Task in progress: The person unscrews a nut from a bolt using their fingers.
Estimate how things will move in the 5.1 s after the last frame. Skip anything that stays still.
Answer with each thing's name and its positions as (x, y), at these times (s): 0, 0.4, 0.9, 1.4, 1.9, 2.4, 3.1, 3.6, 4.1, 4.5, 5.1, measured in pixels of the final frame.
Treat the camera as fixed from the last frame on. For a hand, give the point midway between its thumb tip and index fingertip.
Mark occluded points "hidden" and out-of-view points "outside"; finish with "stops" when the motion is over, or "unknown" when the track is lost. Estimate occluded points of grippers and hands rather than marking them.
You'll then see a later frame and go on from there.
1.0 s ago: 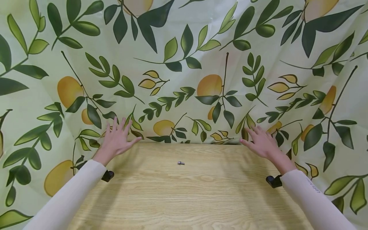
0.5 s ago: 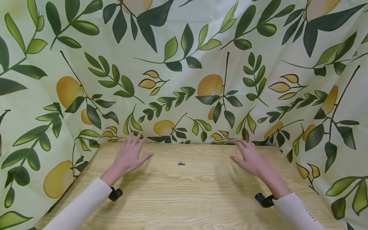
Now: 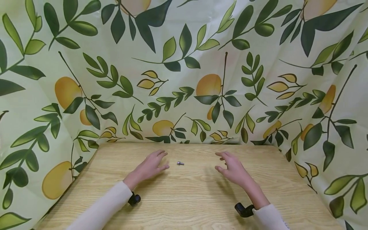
silver metal bolt: (181, 164) (181, 164) (181, 163) (183, 165) (188, 167) (190, 168) (192, 168) (188, 169) stops
small silver hex nut: (179, 163) (179, 163) (179, 163) (181, 165) (188, 167) (190, 169) stops
left hand: (169, 161) (178, 163) (181, 164) (183, 167) (189, 168) (192, 171) stops
right hand: (218, 161) (208, 167) (201, 168) (198, 165) (191, 165) (192, 170) stops

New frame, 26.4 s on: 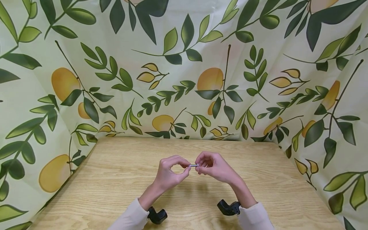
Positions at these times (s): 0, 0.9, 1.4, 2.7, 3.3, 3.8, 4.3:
silver metal bolt: (193, 165) (193, 165) (193, 165) (192, 164) (189, 161) (187, 159) (184, 158)
left hand: (192, 169) (192, 169) (192, 169) (190, 167) (188, 164) (187, 161) (184, 160)

